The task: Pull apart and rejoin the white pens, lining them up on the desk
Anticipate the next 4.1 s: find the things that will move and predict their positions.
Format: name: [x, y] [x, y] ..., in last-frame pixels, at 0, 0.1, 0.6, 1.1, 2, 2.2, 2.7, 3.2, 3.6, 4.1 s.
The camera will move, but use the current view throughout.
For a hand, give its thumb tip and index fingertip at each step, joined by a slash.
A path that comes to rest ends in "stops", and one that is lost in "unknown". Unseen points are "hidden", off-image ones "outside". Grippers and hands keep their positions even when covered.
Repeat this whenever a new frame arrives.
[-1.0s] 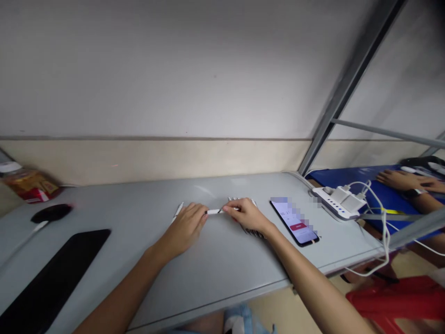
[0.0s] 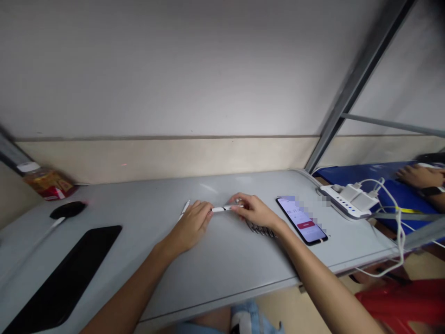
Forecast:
white pen with grey grip: [218, 209] [218, 208] [218, 209] [219, 210] [255, 200] [255, 200] [254, 203] [233, 205] [236, 216] [239, 210]
left hand: [213, 214]/[214, 218] [213, 214]/[214, 217] [212, 214]/[214, 216] [205, 210]/[206, 219] [194, 205]/[191, 201] [189, 207]/[186, 203] [187, 210]/[185, 207] stops
right hand: [234, 209]/[233, 210] [233, 211]/[232, 208] [232, 209]/[232, 210] [231, 209]/[235, 219] [257, 180]/[256, 177] [257, 179]/[255, 177] [255, 180]/[253, 180] [232, 208]/[226, 198] [233, 214]/[230, 202] [237, 206]/[235, 202]

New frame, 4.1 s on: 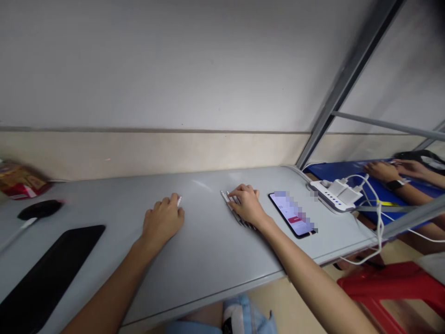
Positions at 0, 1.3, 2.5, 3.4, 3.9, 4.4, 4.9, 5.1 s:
white pen with grey grip: [178, 204] [207, 208] [210, 201] [208, 202] [211, 201] [215, 195] [208, 202] [208, 203]
left hand: [179, 208]/[177, 204] [205, 210]/[210, 207] [199, 204]/[200, 212] [200, 204]/[201, 209] [203, 207]/[206, 204] [196, 203]/[202, 199] [202, 207]/[204, 208] [202, 207]/[204, 209]
right hand: [230, 202]/[228, 199] [221, 206]/[219, 197] [224, 201]/[222, 198] [225, 202]/[223, 198] [230, 202]/[222, 199] [238, 194]/[231, 192] [226, 204]/[217, 200] [224, 203]/[218, 200]

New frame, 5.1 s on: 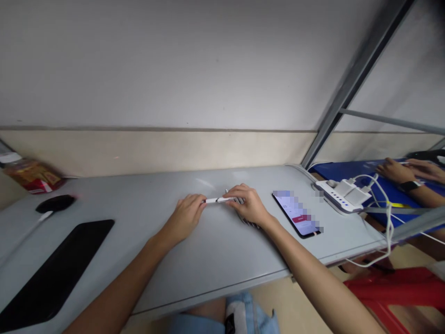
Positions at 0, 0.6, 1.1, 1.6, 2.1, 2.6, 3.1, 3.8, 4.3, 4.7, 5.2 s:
white pen with grey grip: [211, 200] [212, 200] [212, 200] [212, 201] [212, 202] [250, 194] [251, 192] [250, 194] [224, 198] [228, 207] [230, 205]
left hand: [206, 204]/[208, 207] [207, 204]/[209, 206] [206, 204]/[209, 205] [206, 204]/[209, 207] [197, 205]/[204, 210] [205, 202]/[209, 203] [204, 203]/[203, 206] [197, 206]/[196, 210] stops
right hand: [227, 201]/[222, 198] [227, 203]/[226, 203] [228, 200]/[228, 203] [228, 205]/[227, 204] [228, 197]/[231, 211] [250, 175]/[248, 172] [253, 174]/[251, 168] [252, 174]/[250, 170] [222, 194]/[218, 191] [226, 196]/[224, 191] [227, 204]/[228, 196]

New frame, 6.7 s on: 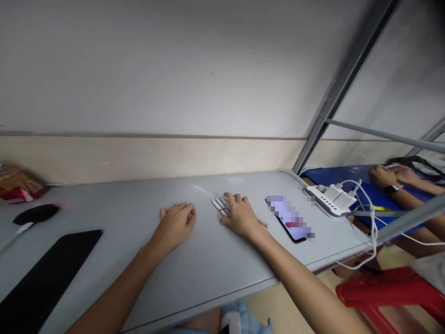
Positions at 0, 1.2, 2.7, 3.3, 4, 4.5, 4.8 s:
bunch of white pens: [234, 210] [203, 191] [202, 205] [196, 207] [190, 215] stops
white pen with grey grip: hidden hidden hidden hidden [204, 209] [219, 205] [216, 211]
left hand: [192, 215]/[193, 220] [207, 218]/[208, 203] [208, 226]/[211, 215] [207, 224]/[207, 216] [205, 215]/[204, 210] [196, 214]/[192, 220] [199, 217]/[199, 219]
right hand: [225, 218]/[225, 197] [204, 190]/[208, 176] [195, 212]/[196, 208] [186, 220]/[183, 203] [201, 193]/[199, 201] [212, 187]/[210, 192] [199, 197]/[203, 205]

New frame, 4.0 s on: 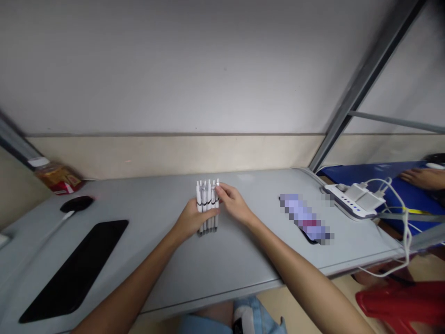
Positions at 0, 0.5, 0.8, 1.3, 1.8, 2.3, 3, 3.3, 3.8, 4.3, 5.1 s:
bunch of white pens: [207, 208] [202, 207] [204, 208] [202, 212] [200, 216] stops
white pen with grey grip: [217, 204] [232, 200] [229, 206] [228, 208] [222, 203] stops
left hand: [218, 210]/[217, 205] [210, 208]/[206, 214] [212, 211]/[212, 213] [213, 207]/[202, 203] [199, 204]/[201, 198] [200, 203]/[197, 200] [196, 202]/[196, 203] [190, 203]/[195, 201] [196, 202]/[197, 204] [208, 206]/[199, 202] [202, 206]/[199, 204]
right hand: [215, 188]/[213, 195] [225, 182]/[223, 187] [213, 192]/[216, 200] [212, 201]/[216, 205] [211, 210]/[214, 207] [211, 209]/[213, 204] [213, 211]/[214, 202] [214, 209]/[216, 202] [214, 211]/[213, 202] [218, 212]/[215, 200] [212, 211]/[212, 201]

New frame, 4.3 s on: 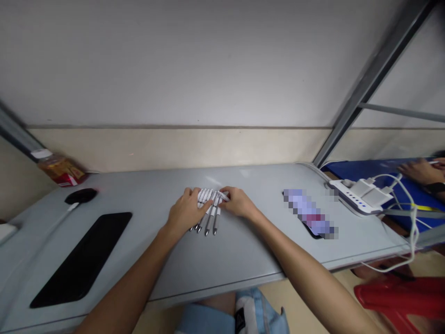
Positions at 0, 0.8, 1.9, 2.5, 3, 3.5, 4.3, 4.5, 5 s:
left hand: [210, 200]/[202, 196] [204, 200]/[201, 197] [209, 202]/[202, 196] [208, 200]/[201, 193] [214, 203]/[207, 194] [211, 202]/[207, 192] [217, 198]/[220, 198] [216, 198]/[219, 200] [214, 197]/[214, 207]
right hand: [220, 206]/[218, 194] [215, 205]/[214, 195] [217, 203]/[214, 193] [216, 202]/[214, 193] [219, 203]/[214, 193] [224, 187]/[219, 184] [239, 186]/[240, 193] [238, 188]/[241, 205] [235, 194]/[232, 194]

